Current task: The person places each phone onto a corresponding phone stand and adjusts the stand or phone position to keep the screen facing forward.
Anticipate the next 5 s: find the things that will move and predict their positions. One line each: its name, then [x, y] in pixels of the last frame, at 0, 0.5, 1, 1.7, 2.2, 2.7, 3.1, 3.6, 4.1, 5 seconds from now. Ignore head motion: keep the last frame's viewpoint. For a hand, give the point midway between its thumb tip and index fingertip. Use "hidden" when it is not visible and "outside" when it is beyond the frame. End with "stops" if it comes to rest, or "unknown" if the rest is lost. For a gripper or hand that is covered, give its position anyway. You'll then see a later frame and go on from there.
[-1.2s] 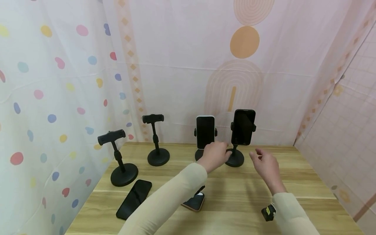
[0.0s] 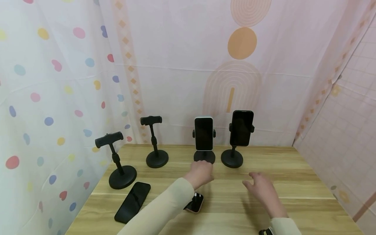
left hand: [201, 176] [195, 182] [187, 187] [174, 189] [166, 187] [159, 181] [153, 180] [150, 173] [148, 167] [146, 156]
right hand: [237, 177] [234, 184] [232, 188] [230, 193] [228, 195] [227, 195] [226, 195] stops

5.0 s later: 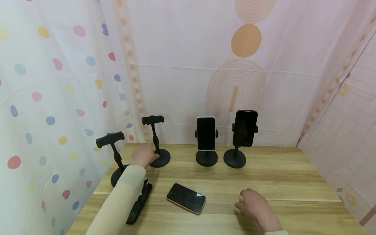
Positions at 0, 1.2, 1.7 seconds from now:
left hand: [148, 156] [148, 139] [148, 137]

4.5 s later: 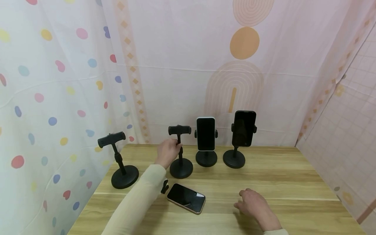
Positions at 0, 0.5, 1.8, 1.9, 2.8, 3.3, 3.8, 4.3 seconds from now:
left hand: [172, 146] [175, 148] [175, 145] [176, 145] [175, 142] [171, 139] [170, 132] [171, 127]

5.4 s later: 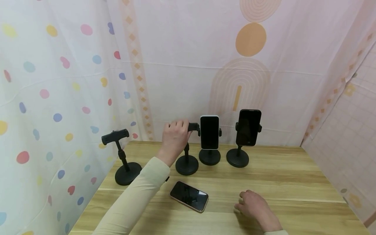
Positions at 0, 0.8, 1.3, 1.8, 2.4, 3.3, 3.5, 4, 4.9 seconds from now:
left hand: [181, 126] [180, 126] [179, 126] [180, 127] [180, 127] [180, 127] [180, 127] [179, 125] [171, 131]

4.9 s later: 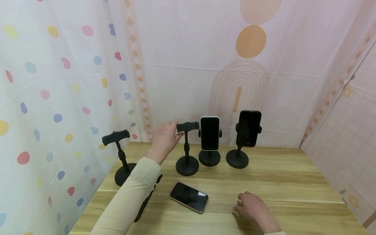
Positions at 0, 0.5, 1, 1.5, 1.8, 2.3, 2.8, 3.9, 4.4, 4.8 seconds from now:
left hand: [172, 132] [170, 138] [168, 149] [166, 159] [164, 163] [162, 168] [162, 173] [159, 180] stops
right hand: [227, 203] [227, 202] [227, 201] [227, 200] [227, 199] [224, 195] [222, 191] [211, 189] [203, 191] [197, 194]

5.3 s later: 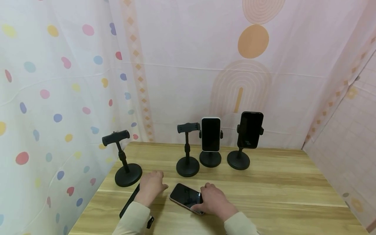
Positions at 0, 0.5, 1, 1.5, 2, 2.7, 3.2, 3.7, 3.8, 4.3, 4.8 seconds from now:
phone with pink case: [189, 199] [189, 198] [189, 198] [194, 198] [194, 198] [194, 197] [194, 198] [194, 198] [194, 198] [196, 196] [198, 194]
left hand: [156, 182] [156, 183] [156, 183] [158, 183] [158, 183] [160, 185] [160, 182] [161, 179] [160, 179] [160, 175] [160, 174]
right hand: [188, 199] [186, 204] [186, 201] [191, 202] [191, 202] [192, 203] [192, 203] [193, 204] [193, 203] [196, 202] [196, 199]

